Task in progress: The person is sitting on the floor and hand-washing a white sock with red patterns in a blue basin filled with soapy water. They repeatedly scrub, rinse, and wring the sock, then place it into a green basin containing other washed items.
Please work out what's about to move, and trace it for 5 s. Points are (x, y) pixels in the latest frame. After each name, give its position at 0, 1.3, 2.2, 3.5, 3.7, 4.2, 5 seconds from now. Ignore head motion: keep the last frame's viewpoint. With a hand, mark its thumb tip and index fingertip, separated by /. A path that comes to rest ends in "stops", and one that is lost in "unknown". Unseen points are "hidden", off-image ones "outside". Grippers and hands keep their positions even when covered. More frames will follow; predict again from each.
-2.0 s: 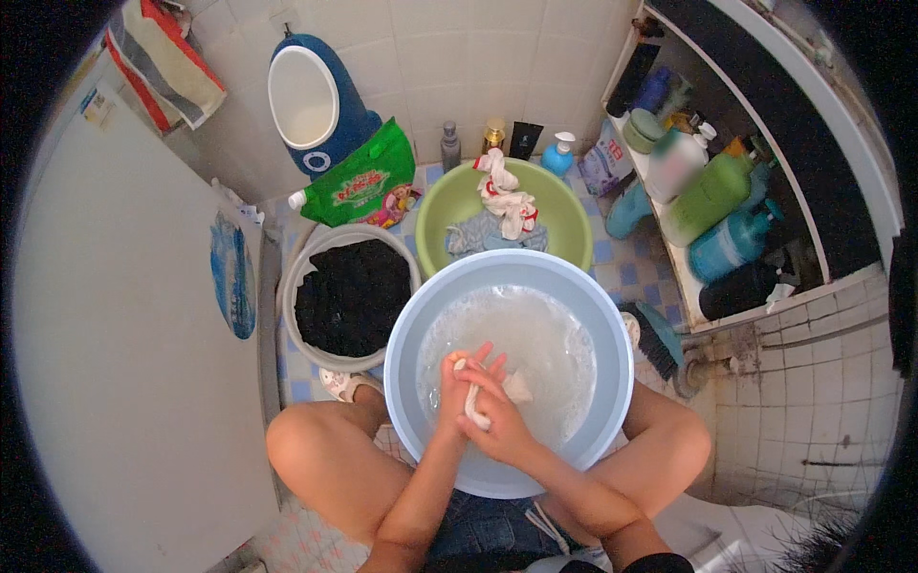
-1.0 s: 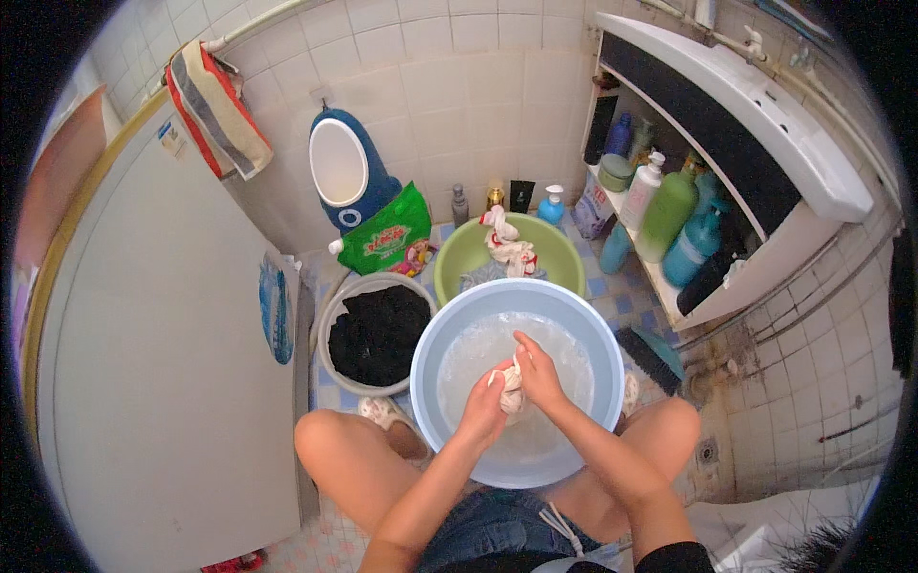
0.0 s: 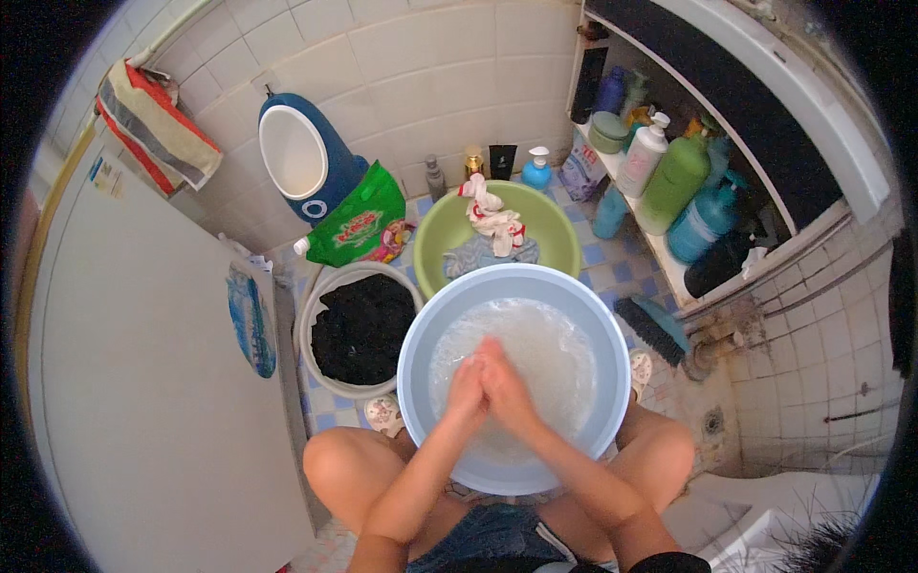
white sock: hidden (505, 380) (497, 370) (498, 377) (496, 376) (490, 373) (480, 369)
left hand: (480, 358)/(491, 346) (508, 377)/(511, 366) (501, 373)/(501, 356) (493, 370)/(499, 354) (472, 360)/(482, 346) (487, 372)/(497, 359) (468, 352)/(464, 349)
right hand: (488, 372)/(485, 343) (527, 341)/(516, 328) (506, 360)/(506, 337) (502, 362)/(504, 335) (470, 400)/(468, 366) (489, 380)/(487, 351) (493, 401)/(497, 381)

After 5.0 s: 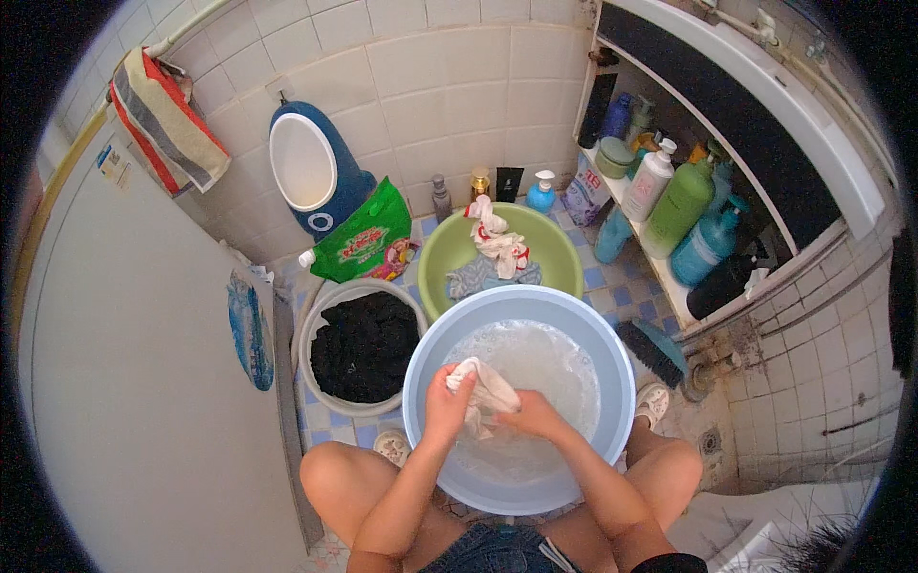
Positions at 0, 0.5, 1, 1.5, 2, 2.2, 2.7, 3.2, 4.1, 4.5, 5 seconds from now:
white sock: (485, 391) (489, 403) (481, 391) (494, 398) (509, 412) (482, 389) (488, 407) (475, 414) (483, 421) stops
left hand: (474, 374)/(469, 371) (482, 381)/(480, 365) (469, 385)/(483, 376) (493, 395)/(505, 387) (498, 399)/(513, 392) (459, 369)/(473, 356) (471, 378)/(482, 366) (460, 383)/(471, 371) (469, 383)/(482, 373) stops
right hand: (496, 423)/(500, 403) (480, 414)/(480, 393) (469, 432)/(461, 400) (506, 397)/(504, 369) (525, 371)/(515, 356) (491, 414)/(492, 397) (476, 423)/(477, 392) (472, 436)/(464, 411) (472, 437)/(472, 401) stops

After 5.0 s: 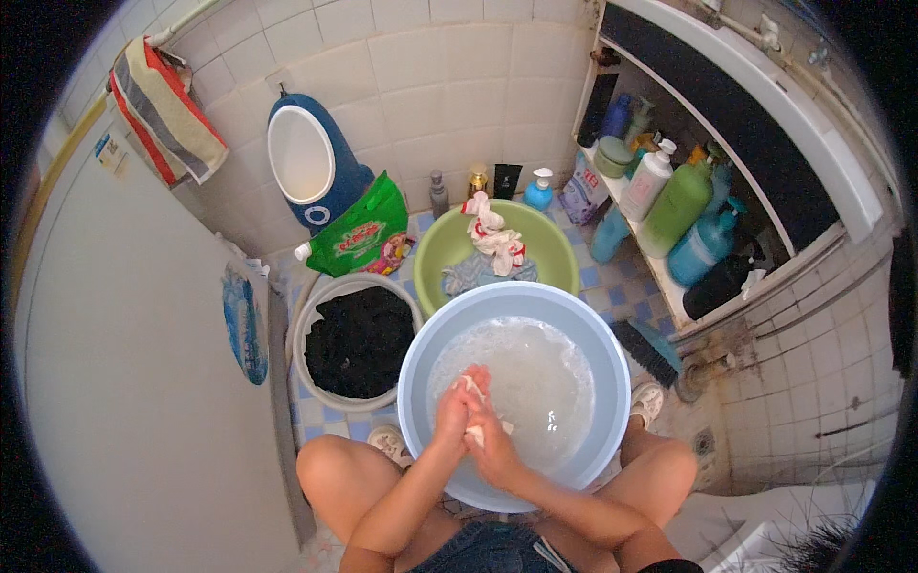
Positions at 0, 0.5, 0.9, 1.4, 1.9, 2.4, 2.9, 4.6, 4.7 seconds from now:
white sock: (476, 414) (480, 412) (471, 406) (486, 403) (499, 411) (486, 385) (501, 395) (493, 412) (489, 410)
left hand: (464, 380)/(479, 371) (469, 385)/(485, 378) (462, 384)/(477, 376) (477, 392)/(493, 382) (489, 400)/(493, 390) (470, 423)/(468, 408) (496, 423)/(494, 394) (476, 378)/(488, 393) (471, 377)/(485, 391)
right hand: (468, 431)/(466, 399) (477, 417)/(480, 383) (475, 423)/(478, 387) (484, 409)/(489, 373) (505, 389)/(504, 365) (508, 437)/(508, 404) (522, 411)/(518, 403) (501, 384)/(509, 383) (498, 387)/(506, 385)

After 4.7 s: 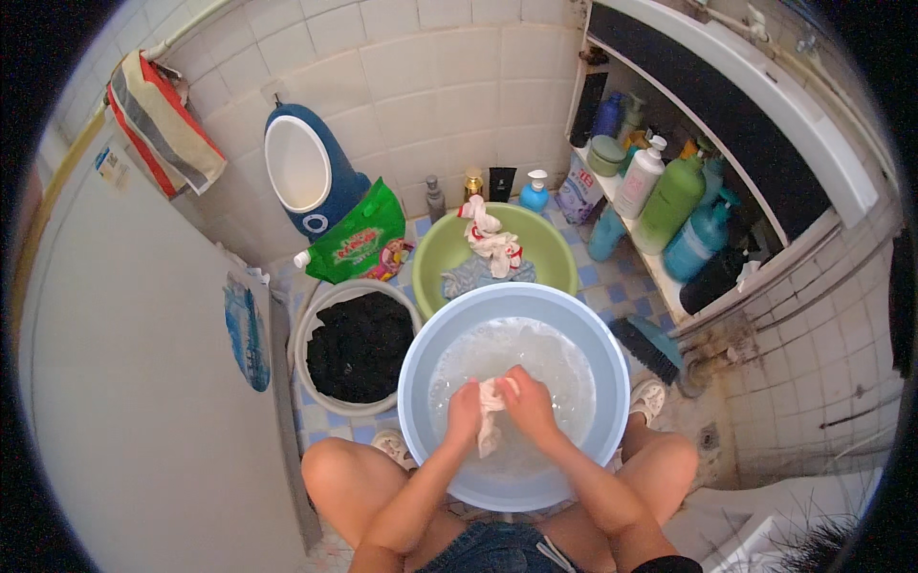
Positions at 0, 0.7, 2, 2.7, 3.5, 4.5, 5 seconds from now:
left hand: (473, 379)/(487, 392) (478, 378)/(495, 392) (489, 383)/(501, 395) (474, 375)/(488, 387) (475, 381)/(492, 388) (471, 382)/(490, 391) (483, 384)/(476, 370)
right hand: (499, 387)/(507, 386) (503, 392)/(509, 389) (509, 381)/(514, 379) (482, 408)/(490, 406) (490, 401)/(500, 391) (479, 415)/(488, 409) (493, 413)/(500, 396)

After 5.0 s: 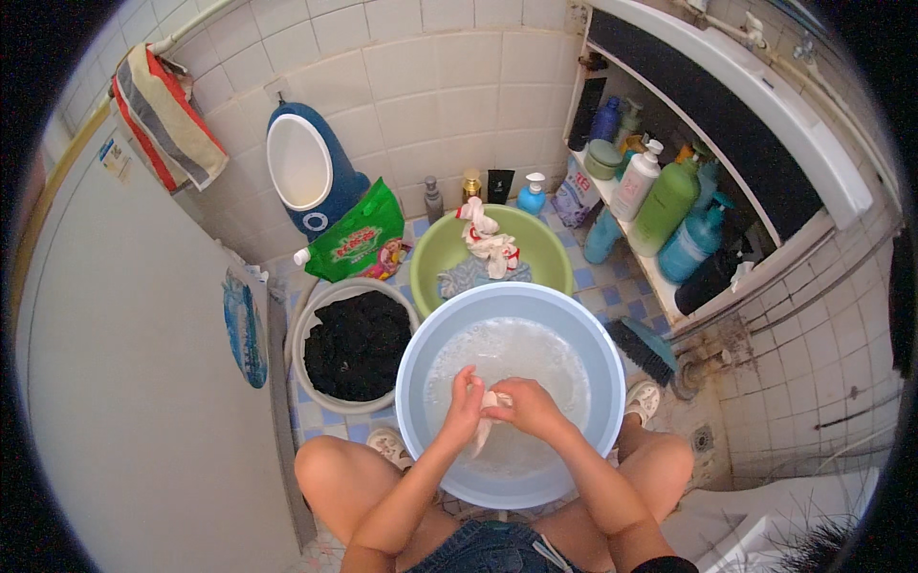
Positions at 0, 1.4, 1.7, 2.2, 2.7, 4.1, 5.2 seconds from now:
white sock: (488, 413) (477, 400) (470, 403) (474, 400) (476, 396) (468, 386) (462, 399)
left hand: (479, 382)/(471, 368) (465, 379)/(481, 387) (464, 378)/(476, 387) (470, 382)/(476, 389) (466, 384)/(478, 388) (477, 379)/(469, 373) (464, 378)/(468, 382)
right hand: (488, 410)/(496, 394) (479, 415)/(484, 406) (467, 423)/(475, 413) (470, 416)/(476, 412) (469, 419)/(476, 414) (489, 407)/(502, 397) (466, 420)/(475, 417)

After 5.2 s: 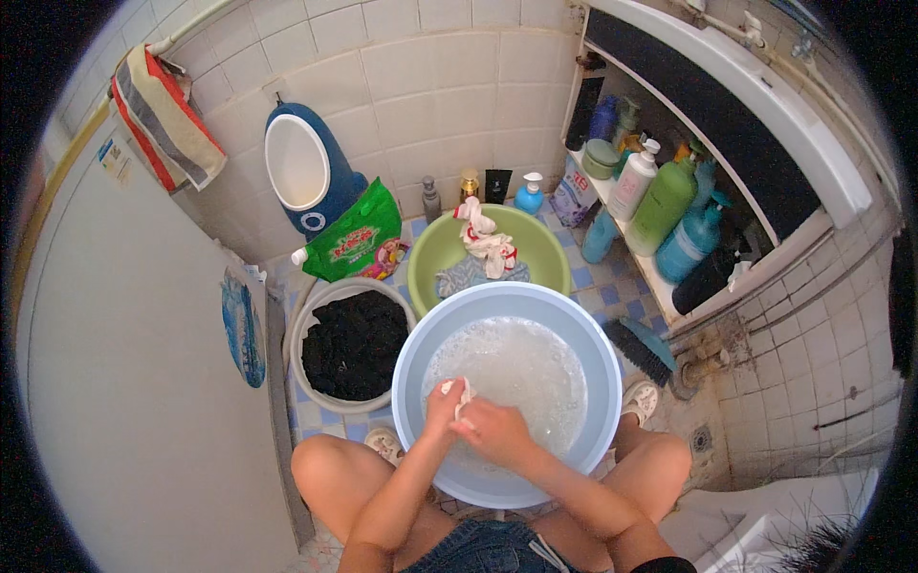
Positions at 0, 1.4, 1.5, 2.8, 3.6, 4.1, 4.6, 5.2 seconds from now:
white sock: (460, 398) (468, 407) (475, 418) (471, 410) (504, 375) (509, 381) (483, 442) (490, 411)
left hand: (462, 377)/(467, 381) (465, 386)/(472, 390) (473, 388)/(481, 393) (474, 385)/(480, 390) (466, 386)/(465, 375) (494, 396)/(492, 387) (475, 383)/(484, 391) (460, 377)/(481, 390)
right hand: (464, 419)/(473, 416) (466, 422)/(472, 421) (478, 407)/(483, 409) (475, 409)/(482, 405) (533, 352)/(524, 355) (517, 382)/(518, 369) (480, 404)/(482, 392) (495, 385)/(497, 382)

